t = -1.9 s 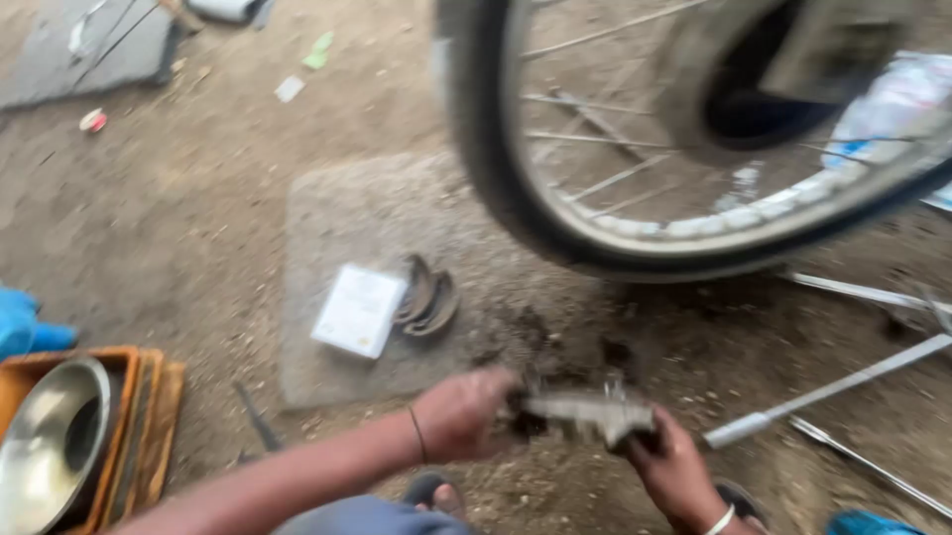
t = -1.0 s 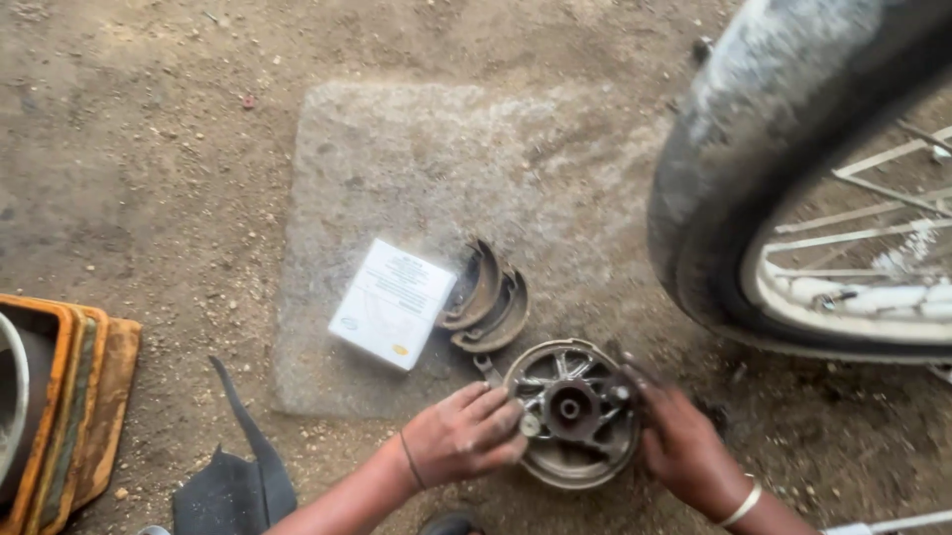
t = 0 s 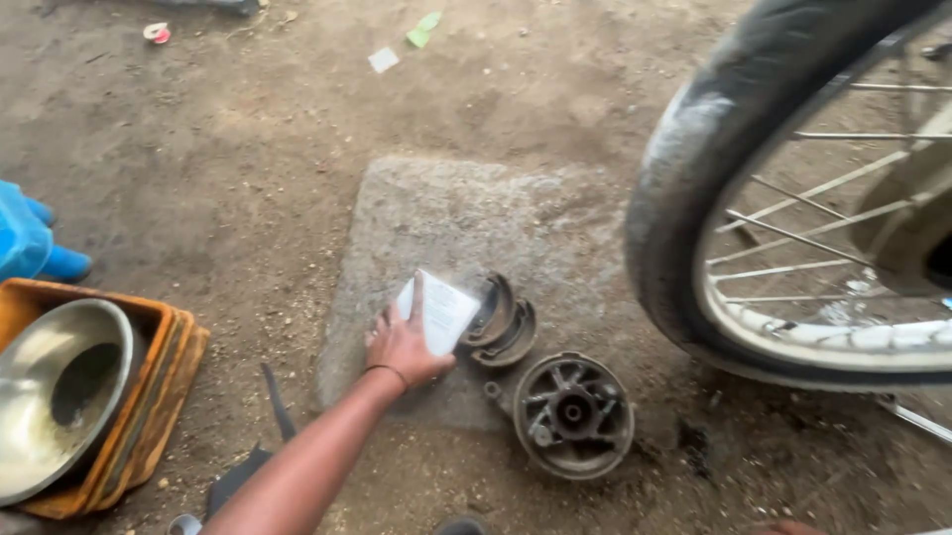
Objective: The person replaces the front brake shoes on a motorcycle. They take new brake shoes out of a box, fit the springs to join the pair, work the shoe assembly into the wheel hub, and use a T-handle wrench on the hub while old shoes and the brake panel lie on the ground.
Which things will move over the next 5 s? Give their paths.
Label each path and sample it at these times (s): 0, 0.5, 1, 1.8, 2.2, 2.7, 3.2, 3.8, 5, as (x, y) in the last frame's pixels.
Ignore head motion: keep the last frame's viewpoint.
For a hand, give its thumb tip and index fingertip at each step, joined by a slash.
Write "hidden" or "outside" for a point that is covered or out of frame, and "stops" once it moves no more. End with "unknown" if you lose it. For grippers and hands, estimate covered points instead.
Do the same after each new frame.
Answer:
white and blue cardboard box: (437, 314) (661, 505) (716, 513) (688, 534) outside outside outside outside outside
thin metal wire: (863, 494) (863, 494) (863, 494) (863, 494) (863, 494) hidden hidden hidden outside
left hand: (449, 367)/(415, 274) (555, 533)/(668, 433) outside/(702, 421) outside/(710, 439) outside/(696, 486) outside outside outside (658, 510)/(681, 479)
right hand: outside/(723, 531) outside/(715, 464) (736, 534)/(728, 420) outside/(741, 503) outside/(711, 533) outside outside (887, 531)/(882, 504) outside

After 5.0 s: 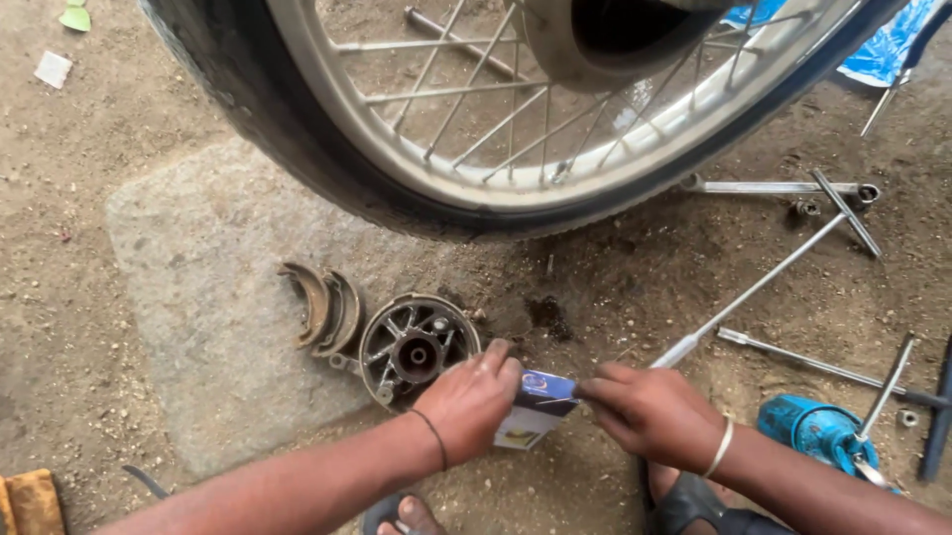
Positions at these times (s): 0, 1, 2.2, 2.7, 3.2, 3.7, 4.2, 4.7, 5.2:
white and blue cardboard box: (533, 409) (526, 411) (529, 418) (535, 418) (526, 424) (516, 432) (533, 414) (525, 406) (506, 408)
pair of new silver brake shoes: hidden hidden hidden hidden hidden hidden hidden (528, 412) (508, 402)
thin metal wire: (556, 401) (551, 396) hidden hidden (636, 305) stops
left hand: (488, 406)/(500, 369) (491, 406)/(505, 366) (495, 414)/(511, 370) (494, 410)/(504, 376) (492, 409)/(509, 381) (501, 417)/(508, 381) (509, 433)/(536, 366) (505, 394)/(506, 359) (466, 374)/(490, 359)
right hand: (597, 411)/(581, 394) (582, 421)/(562, 397) (578, 425)/(566, 401) (641, 347)/(623, 323) (548, 415)/(547, 386) (545, 433)/(544, 392) (541, 394)/(538, 377) (560, 373)/(549, 359) (557, 401)/(531, 367)

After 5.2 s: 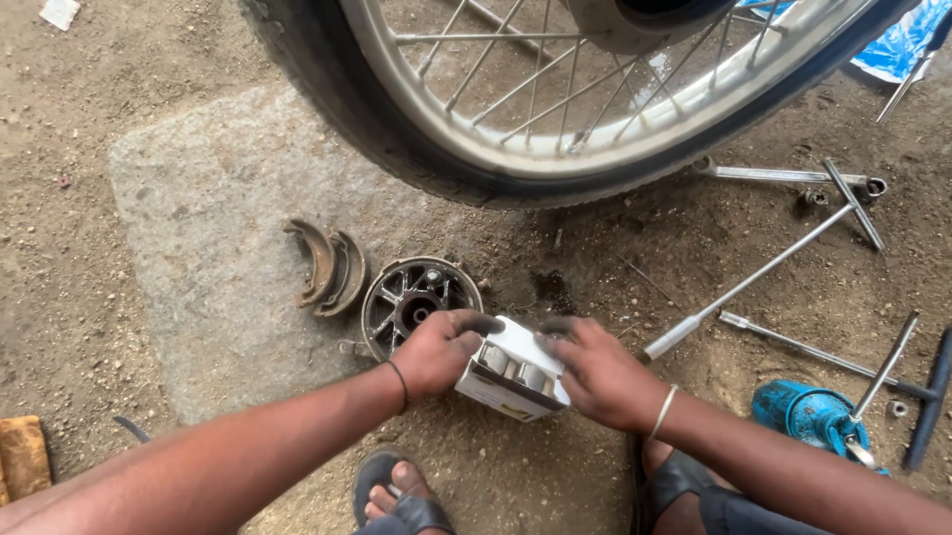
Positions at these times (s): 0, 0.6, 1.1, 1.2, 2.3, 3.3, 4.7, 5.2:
white and blue cardboard box: (515, 374) (513, 372) (514, 372) (515, 374) (485, 385) (190, 471) (160, 384) (160, 384)
pair of new silver brake shoes: (516, 369) (510, 372) (514, 372) (515, 374) hidden (645, 306) (723, 300) (723, 300)
left hand: (477, 339)/(500, 328) (477, 345)/(505, 329) (479, 360)/(497, 326) (480, 364)/(497, 327) (538, 301)/(489, 351) (255, 406)/(214, 426) (565, 449)/(564, 442) (582, 430)/(580, 419)
right hand: (564, 370)/(540, 336) (568, 384)/(559, 373) (580, 406)/(583, 389) (582, 403)/(583, 388) (579, 391)/(531, 336) (678, 260)/(646, 284) (774, 287)/(824, 285) (660, 315)/(670, 302)

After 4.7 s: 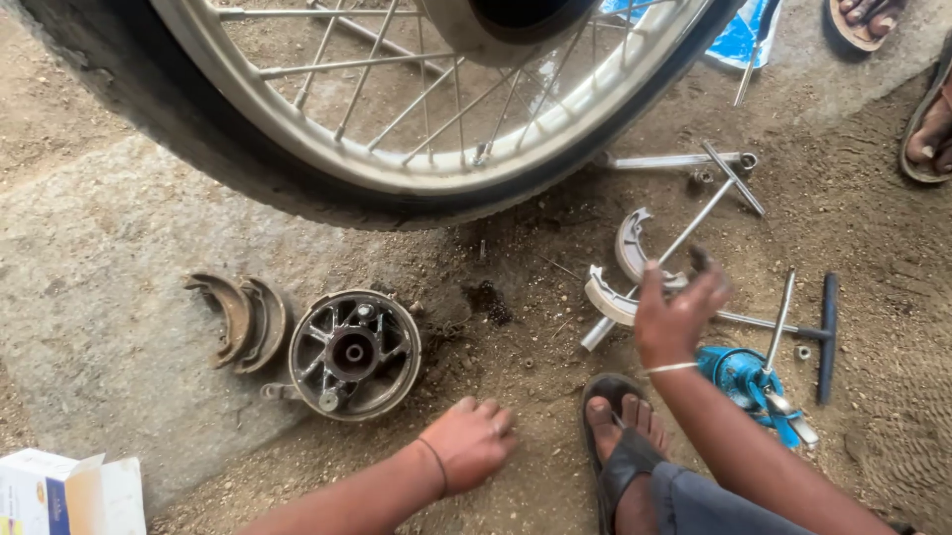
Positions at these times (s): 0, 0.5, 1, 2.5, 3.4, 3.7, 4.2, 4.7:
small clear plastic packet: hidden hidden (398, 357) (317, 204) (318, 203) (306, 201) (310, 192) (323, 175)
left hand: (495, 455)/(494, 448) (506, 433)/(504, 422) (402, 367)/(380, 364) (307, 181)/(332, 226) (296, 158)/(353, 180) (273, 143)/(342, 175) (285, 141)/(363, 175) (277, 146)/(359, 173)
right hand: (655, 267)/(695, 259) (560, 309)/(567, 295) (411, 383)/(405, 361) (343, 202)/(343, 201) (348, 203)/(339, 172) (332, 180)/(315, 137) (352, 185)/(322, 154) (368, 157)/(358, 128)

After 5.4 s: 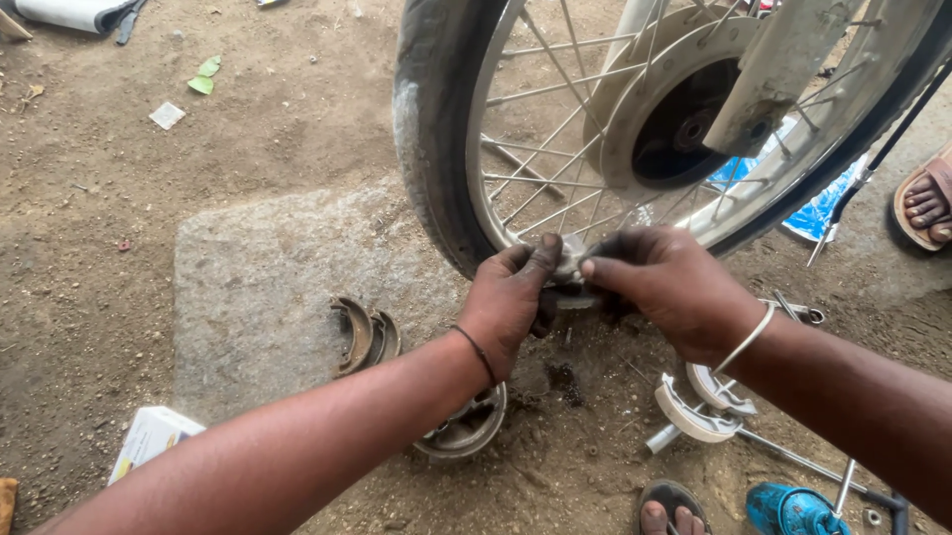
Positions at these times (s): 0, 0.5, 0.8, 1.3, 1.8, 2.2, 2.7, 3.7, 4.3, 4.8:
small clear plastic packet: (568, 265) (605, 267) (594, 277) (576, 275) (570, 266) (564, 263) (547, 246) (558, 225) (549, 255) (572, 227)
left hand: (552, 234)/(561, 263) (586, 274)/(584, 276) (579, 274)/(577, 280) (560, 263)/(565, 284) (554, 246)/(571, 271) (570, 283)/(575, 283) (558, 257)/(559, 253) (543, 219)/(545, 230) (548, 213)/(554, 210) (552, 238)/(554, 236)
right hand: (586, 270)/(584, 277) (626, 259)/(622, 283) (615, 272)/(617, 289) (599, 280)/(596, 279) (584, 278)/(572, 254) (578, 275)/(577, 240) (563, 242)/(560, 249) (560, 241)/(558, 243) (567, 252)/(553, 257) (587, 251)/(579, 252)

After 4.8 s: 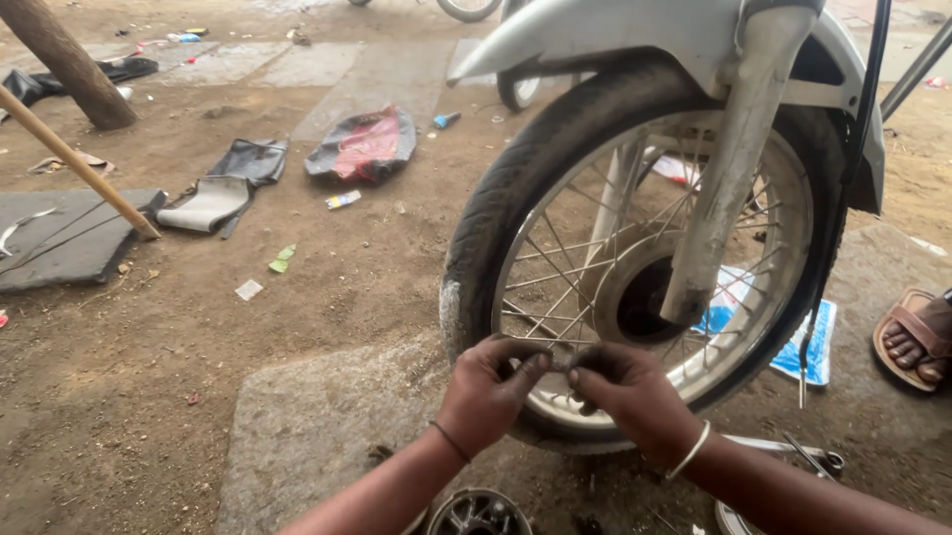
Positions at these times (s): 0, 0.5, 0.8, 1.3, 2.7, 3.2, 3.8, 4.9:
pair of new silver brake shoes: (729, 520) (729, 520) (729, 520) (729, 520) (729, 520) (729, 520) (748, 529) (561, 498)
small clear plastic packet: (561, 358) (553, 359) (557, 365) (553, 360) hidden (392, 438) stops
small brake springs: hidden hidden hidden hidden (559, 412) (581, 432) hidden hidden
left hand: (544, 368)/(547, 365) (537, 351)/(541, 349) (543, 356)/(548, 358) (533, 359)/(535, 359) (482, 411)/(498, 392) (576, 432)/(577, 398) (587, 450)/(586, 446) (561, 484)/(538, 451)
right hand: (576, 377)/(570, 378) (571, 371)/(568, 365) (567, 366)/(563, 362) (574, 382)/(573, 374) (580, 411)/(570, 400) (588, 393)/(567, 409) outside (625, 475)/(604, 453)

